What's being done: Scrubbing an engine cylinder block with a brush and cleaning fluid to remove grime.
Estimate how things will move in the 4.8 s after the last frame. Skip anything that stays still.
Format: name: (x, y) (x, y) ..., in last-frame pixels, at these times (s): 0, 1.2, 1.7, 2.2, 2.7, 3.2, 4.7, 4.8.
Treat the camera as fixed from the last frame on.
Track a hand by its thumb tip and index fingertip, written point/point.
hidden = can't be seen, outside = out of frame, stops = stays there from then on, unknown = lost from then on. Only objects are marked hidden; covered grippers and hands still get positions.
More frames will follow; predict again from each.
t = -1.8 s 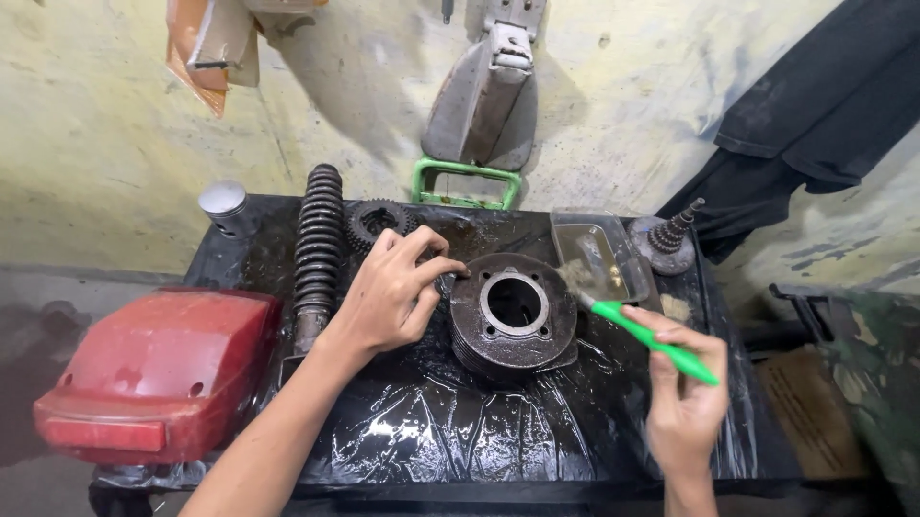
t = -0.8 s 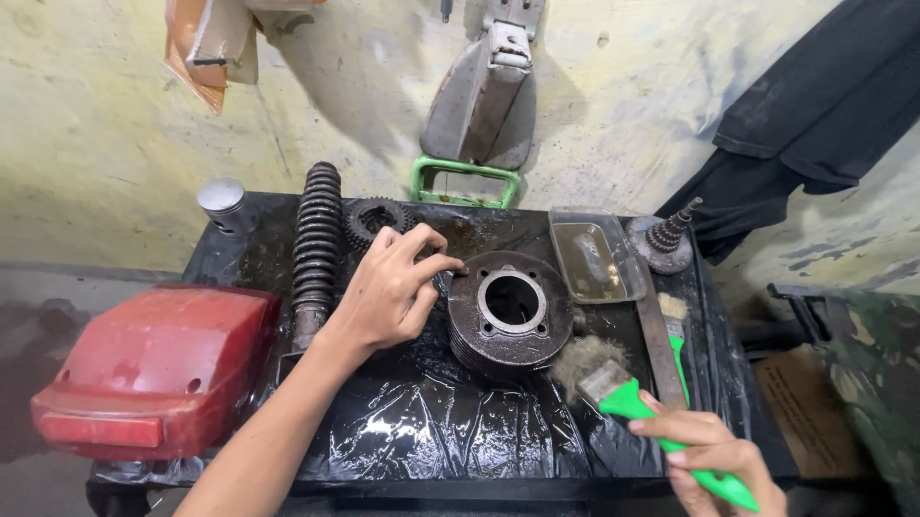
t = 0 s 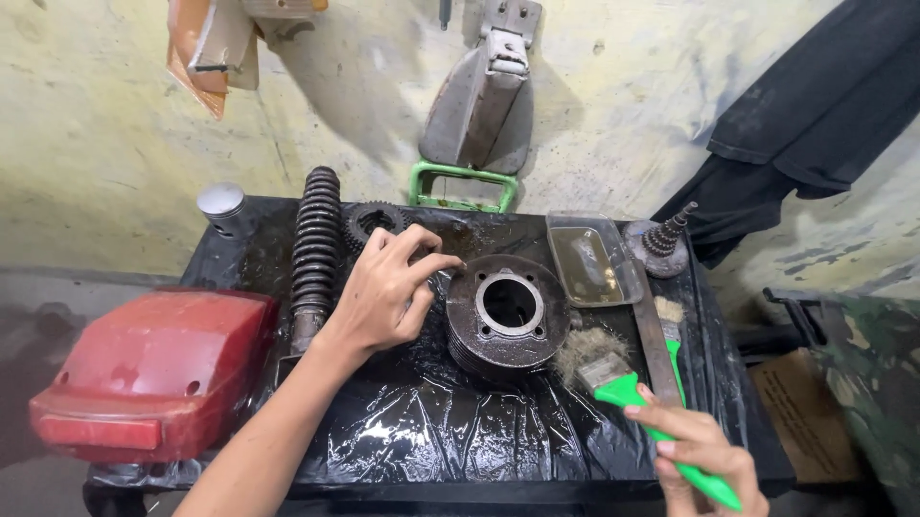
green-handled paintbrush: (635, 402) (635, 371) (628, 393) (604, 410) (587, 431) (623, 412) (599, 422) (549, 447)
right hand: (667, 459)/(666, 457) (656, 417)/(657, 418) (643, 433)/(642, 441) (612, 466)/(613, 452) (608, 500)/(611, 484) (649, 473)/(643, 459) (616, 473)/(604, 445) (560, 509)/(546, 471)

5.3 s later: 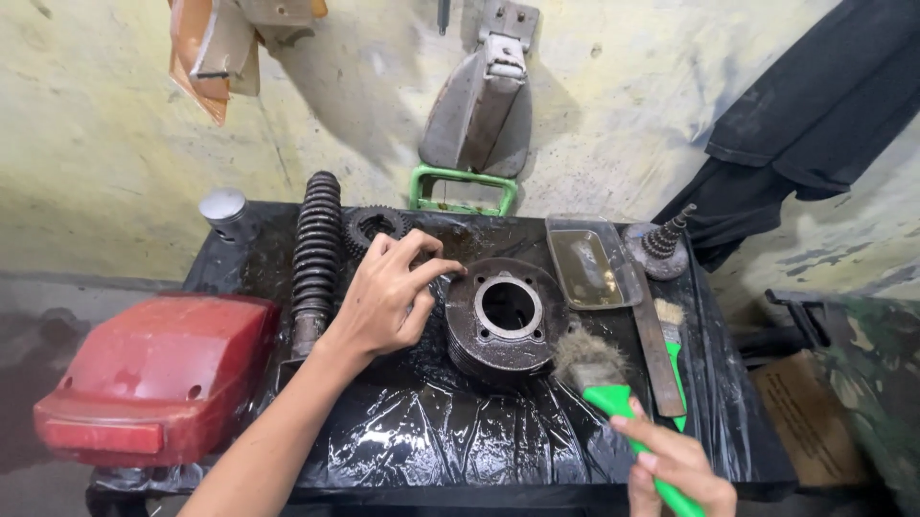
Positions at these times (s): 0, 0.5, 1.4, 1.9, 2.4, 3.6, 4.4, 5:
green-handled paintbrush: (615, 409) (537, 437) (528, 447) (601, 422) (595, 419) (609, 411) (473, 433) (589, 420)
left hand: (423, 291)/(456, 265) (421, 289)/(454, 264) (423, 290)/(457, 264) (425, 292)/(458, 266) (422, 289)/(455, 263) (422, 290)/(454, 265) (418, 285)/(449, 252) (404, 270)/(432, 231)
right hand: (644, 472)/(644, 457) (564, 512)/(572, 494) (546, 506)/(527, 474) (637, 492)/(638, 480) (614, 474)/(601, 436) (631, 476)/(633, 455) (484, 487)/(465, 464) (633, 469)/(605, 434)

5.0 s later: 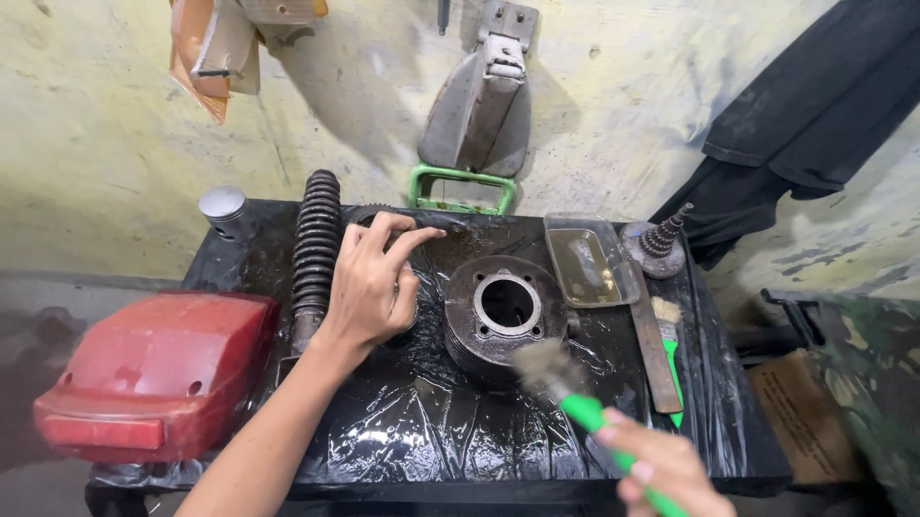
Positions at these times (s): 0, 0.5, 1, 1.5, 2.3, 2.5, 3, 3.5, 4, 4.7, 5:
green-handled paintbrush: (589, 416) (549, 332) (598, 253) (604, 235) (535, 260) (549, 257) (528, 263) (553, 249) (525, 268) (547, 249) (513, 281)
left hand: (407, 268)/(434, 230) (406, 269)/(434, 223) (404, 263)/(434, 222) (404, 264)/(434, 223) (404, 260)/(434, 219) (403, 261)/(433, 217) (407, 261)/(434, 223) (417, 271)/(449, 239) (409, 264)/(436, 225) (424, 245)/(413, 234) (417, 248)/(416, 230)
right hand: (633, 464)/(605, 431) (602, 310)/(607, 300) (640, 194)/(651, 181) (649, 189)/(646, 184) (580, 227)/(584, 218) (605, 228)/(613, 221) (578, 245)/(586, 244) (608, 238)/(618, 239) (568, 248)/(582, 246) (589, 234)/(602, 234) (561, 253)/(571, 250)

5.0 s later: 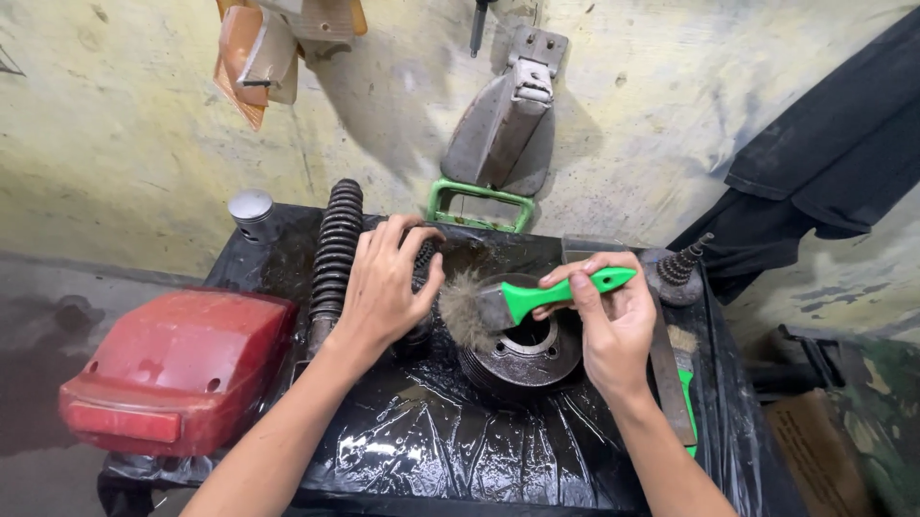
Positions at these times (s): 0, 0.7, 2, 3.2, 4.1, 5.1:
green-handled paintbrush: (532, 297) (541, 281) (555, 319) (614, 285) (623, 282) (593, 259)
right hand: (582, 272)/(592, 270) (597, 268)/(602, 268) (611, 288)/(615, 286) (676, 245)/(676, 243) (686, 237)/(685, 236) (660, 243)/(662, 241)

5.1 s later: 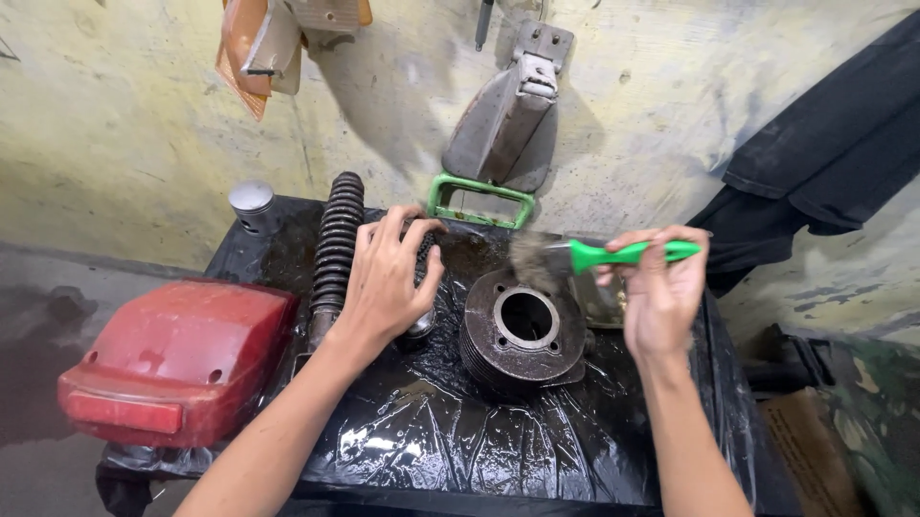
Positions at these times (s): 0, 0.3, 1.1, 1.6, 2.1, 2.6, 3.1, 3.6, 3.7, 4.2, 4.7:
green-handled paintbrush: (597, 256) (536, 306) (527, 301) (630, 285) (547, 272) (599, 312) (481, 335) (457, 301) (455, 322) (466, 272) (478, 259)
left hand: (434, 250)/(440, 232) (434, 250)/(440, 230) (428, 254)/(440, 230) (427, 256)/(441, 229) (427, 256)/(441, 231) (427, 255)/(440, 230) (422, 253)/(437, 227) (400, 250)/(425, 223) (397, 249)/(424, 220) (402, 248)/(423, 222) (411, 249)/(430, 226)
right hand: (664, 240)/(665, 238) (602, 273)/(597, 274) (597, 273)/(590, 274) (685, 235)/(685, 230) (611, 263)/(607, 261) (655, 283)/(665, 269) (477, 349)/(469, 321) (457, 309)/(446, 279) (454, 339)/(440, 311) (455, 266)/(454, 240) (492, 231)/(494, 207)

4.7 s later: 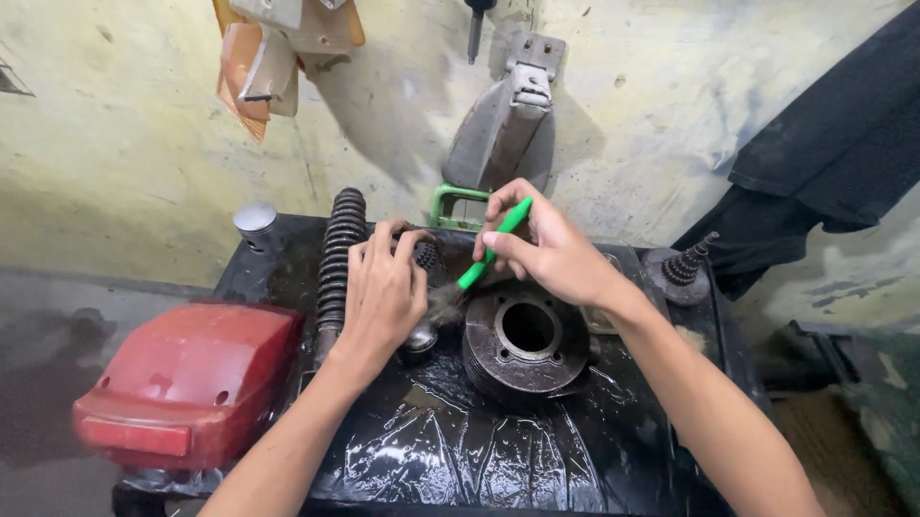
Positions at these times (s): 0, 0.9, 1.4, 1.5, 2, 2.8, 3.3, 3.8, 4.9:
green-handled paintbrush: (474, 271) (563, 254) (573, 264) (569, 263) (555, 271) (598, 271) stops
left hand: (409, 263)/(427, 240) (414, 265)/(432, 241) (419, 266)/(435, 242) (420, 266)/(436, 241) (420, 265)/(434, 241) (423, 267)/(435, 241) stops
right hand: (486, 243)/(488, 219) (590, 218)/(598, 211) (599, 240)/(599, 240) (593, 240)/(592, 242) (579, 249)/(578, 249) (625, 244)/(626, 245) stops

